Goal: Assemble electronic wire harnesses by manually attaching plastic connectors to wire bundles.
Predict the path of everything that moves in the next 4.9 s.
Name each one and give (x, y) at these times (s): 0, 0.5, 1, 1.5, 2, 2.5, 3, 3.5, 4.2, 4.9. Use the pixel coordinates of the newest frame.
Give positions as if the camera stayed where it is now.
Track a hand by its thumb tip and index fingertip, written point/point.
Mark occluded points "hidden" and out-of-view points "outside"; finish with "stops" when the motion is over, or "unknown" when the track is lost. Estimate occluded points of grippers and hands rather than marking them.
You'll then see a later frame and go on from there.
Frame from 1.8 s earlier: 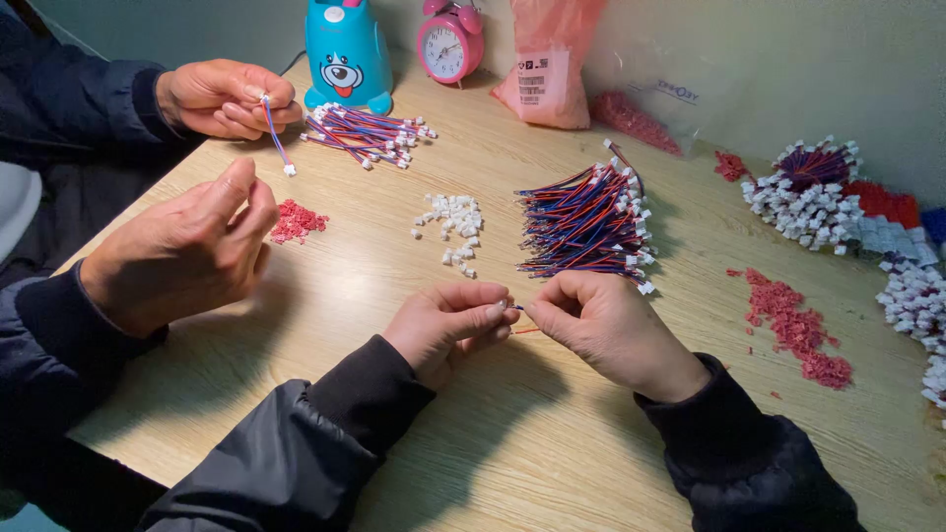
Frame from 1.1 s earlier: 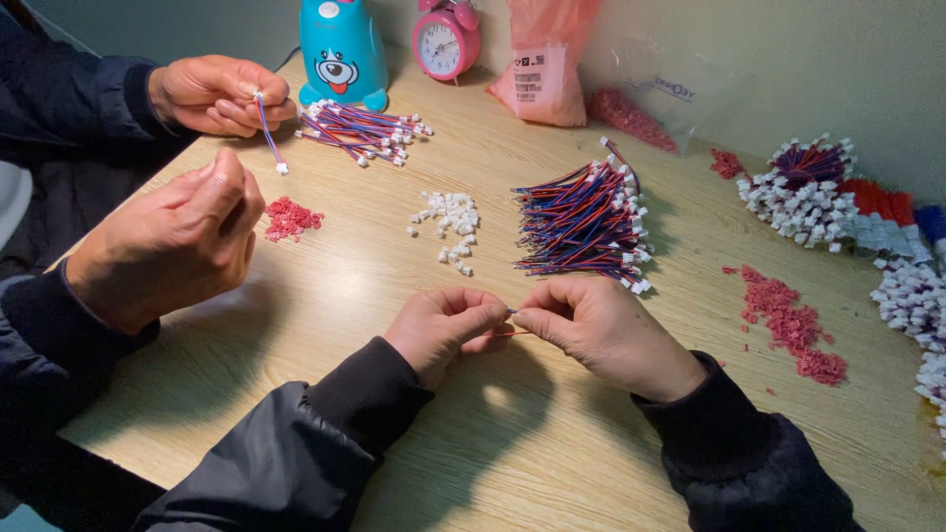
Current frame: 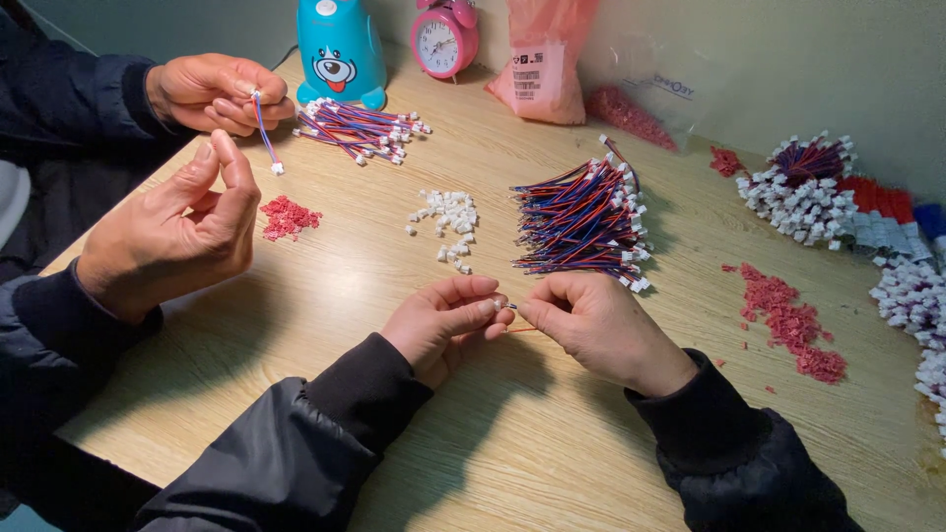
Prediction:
left hand: (492, 304)/(493, 287) (496, 308)/(494, 291) (498, 308)/(495, 292) (501, 309)/(497, 291) (503, 307)/(496, 290) (508, 310)/(503, 297) (509, 309)/(510, 298) (511, 313)/(510, 301) (502, 305)/(502, 291) (500, 301)/(503, 286)

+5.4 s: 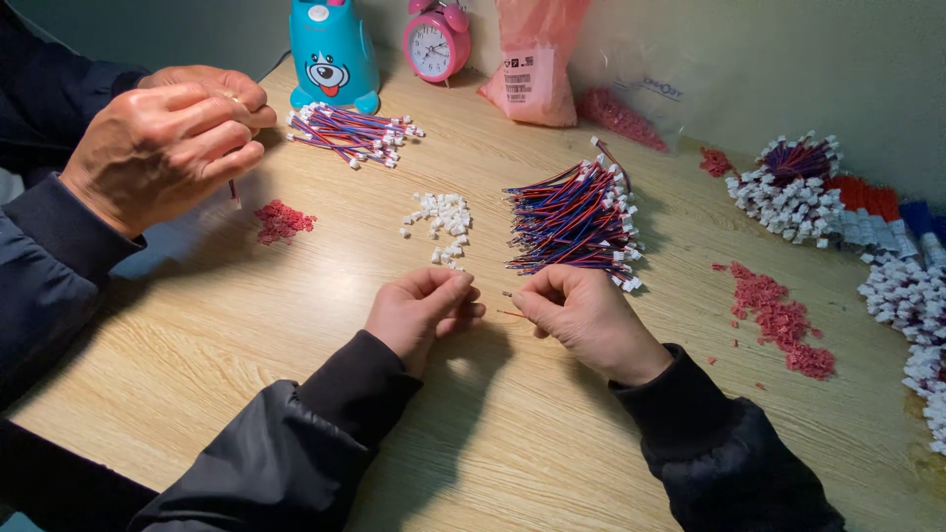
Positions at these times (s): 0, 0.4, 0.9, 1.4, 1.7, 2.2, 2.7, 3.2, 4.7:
red and blue wire pair with white plug: (516, 307) (510, 316) (507, 318) (510, 317) (511, 318) (511, 324) (507, 325) (503, 322) (503, 294)
left hand: (471, 280)/(470, 281) (502, 303)/(499, 302) (493, 303)/(494, 303) (484, 291)/(496, 291) (487, 293)/(497, 295) (496, 302)/(502, 295) (495, 302)/(500, 296) (491, 302)/(496, 295) (480, 288)/(487, 287)

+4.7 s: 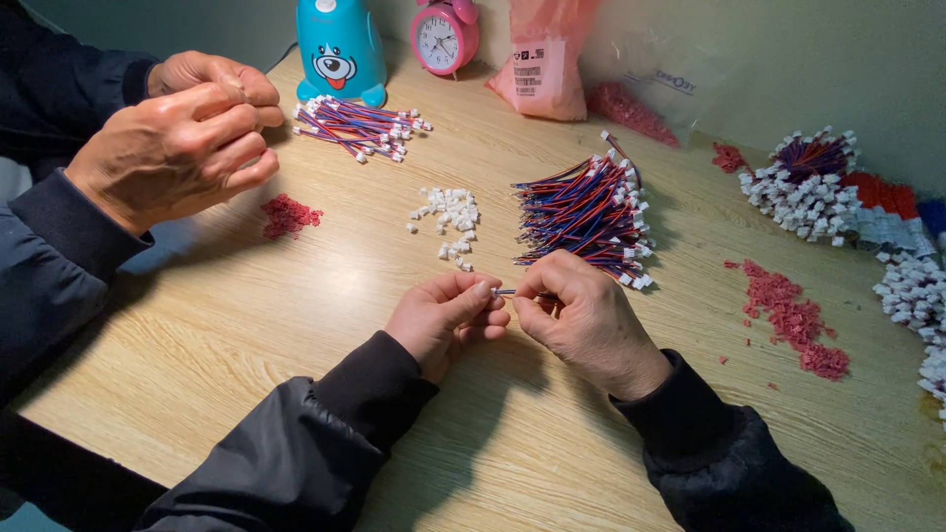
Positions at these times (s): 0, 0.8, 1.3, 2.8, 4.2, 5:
red and blue wire pair with white plug: (511, 293) (505, 303) (323, 327) stops
small white plastic connector: (492, 291) (489, 299) hidden (281, 322) stops
red and blue wire pair with white plug: hidden hidden hidden (594, 304) (515, 291) (512, 293)
left hand: (488, 286)/(495, 285) (489, 296)/(491, 289) (313, 320)/(320, 302) (582, 316)/(587, 313) (505, 292)/(505, 294) (485, 283)/(486, 275)
right hand: (515, 300)/(521, 304) (506, 308)/(505, 309) (637, 260)/(636, 258) (594, 315)/(589, 289) (528, 296)/(524, 301) (516, 292)/(517, 294)

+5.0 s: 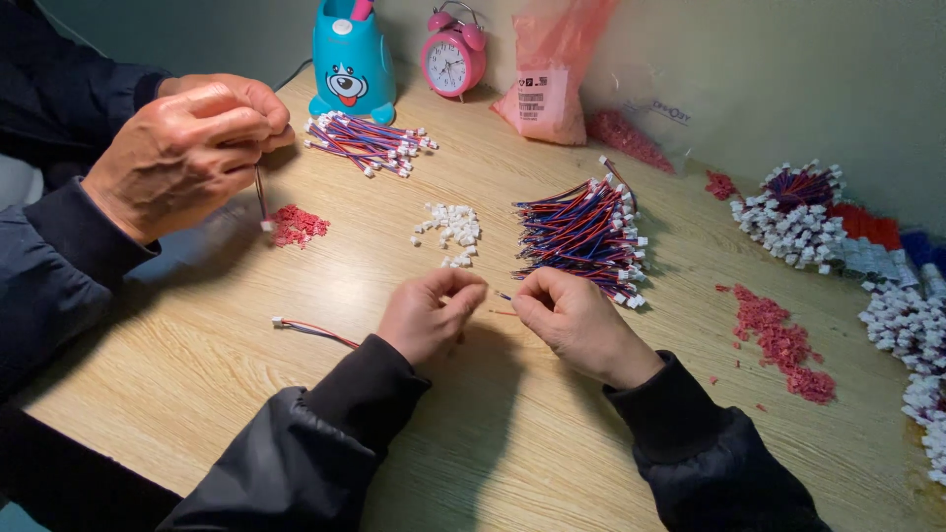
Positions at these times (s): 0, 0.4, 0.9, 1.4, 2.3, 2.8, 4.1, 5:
red and blue wire pair with white plug: (510, 304) (514, 310) (517, 314) (510, 323) (516, 318) (520, 319) (512, 325) (522, 300)
left hand: (484, 295)/(485, 287) (463, 288)/(463, 281) (485, 305)/(488, 296) (505, 309)/(502, 311) (495, 305)/(498, 298) (497, 307)/(500, 297) (497, 304)/(500, 294) (493, 295)/(498, 290)

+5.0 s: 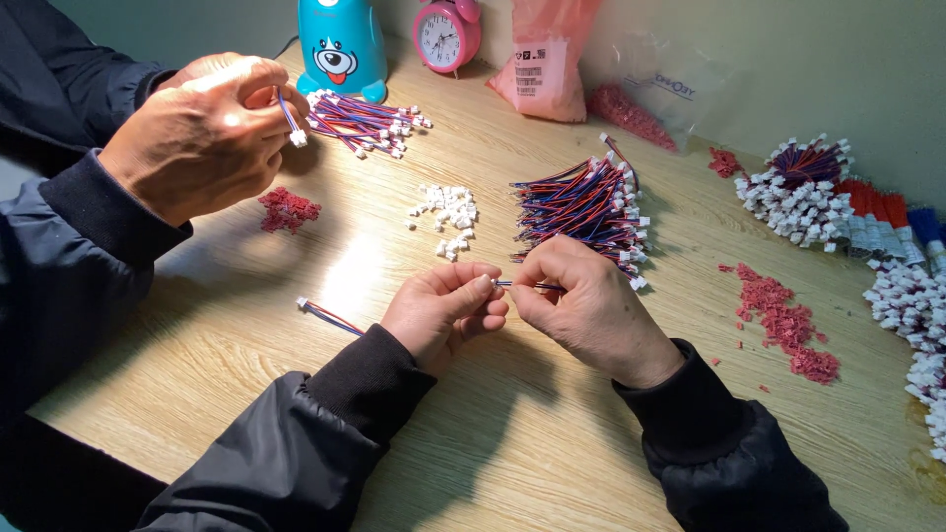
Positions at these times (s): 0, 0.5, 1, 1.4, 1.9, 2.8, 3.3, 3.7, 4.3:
red and blue wire pair with white plug: (520, 285) (521, 286) (520, 286) (527, 286) (531, 288) (522, 296) (281, 116) stops
small white plastic connector: (494, 282) (500, 283) (500, 283) (505, 283) (513, 283) (369, 181) (251, 98) stops
left hand: (490, 280)/(496, 274) (490, 281)/(496, 275) (489, 282)/(495, 276) (492, 280)/(497, 275) (493, 283)/(498, 276) (488, 287)/(491, 278) (285, 294)/(301, 277) (363, 341)/(353, 334) (613, 290)/(627, 228)
right hand: (507, 291)/(513, 294) (518, 292)/(523, 297) (512, 289)/(520, 299) (514, 288)/(525, 298) (509, 288)/(517, 301) (501, 299)/(506, 299) (657, 239)/(650, 236) (611, 265)/(622, 260) (652, 249)/(651, 225)

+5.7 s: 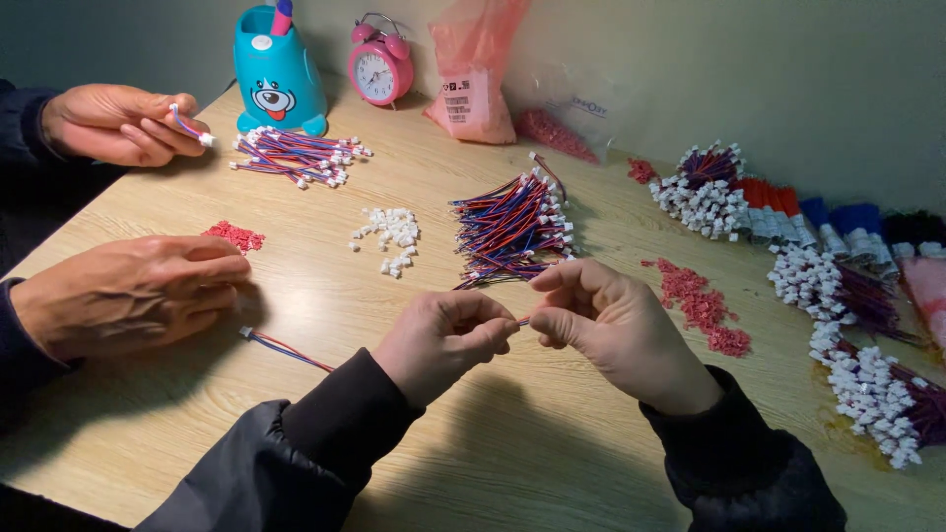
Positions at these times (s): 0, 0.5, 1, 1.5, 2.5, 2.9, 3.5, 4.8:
red and blue wire pair with white plug: (523, 321) (511, 311) (510, 315) (456, 323) (462, 306) (457, 318) (457, 310) (463, 316)
left hand: (512, 327)/(517, 329) (457, 327)/(461, 327) (462, 328)/(463, 334) (452, 327)/(454, 333) (444, 311)/(448, 308) (446, 318)/(450, 313) (354, 252)/(357, 241) (450, 308)/(462, 306)
right hand: (528, 321)/(535, 284) (561, 294)/(567, 273) (556, 296)/(561, 278) (461, 323)/(464, 333) (469, 298)/(468, 297) (463, 324)/(460, 324) (466, 313)/(458, 314) (465, 315)/(470, 321)

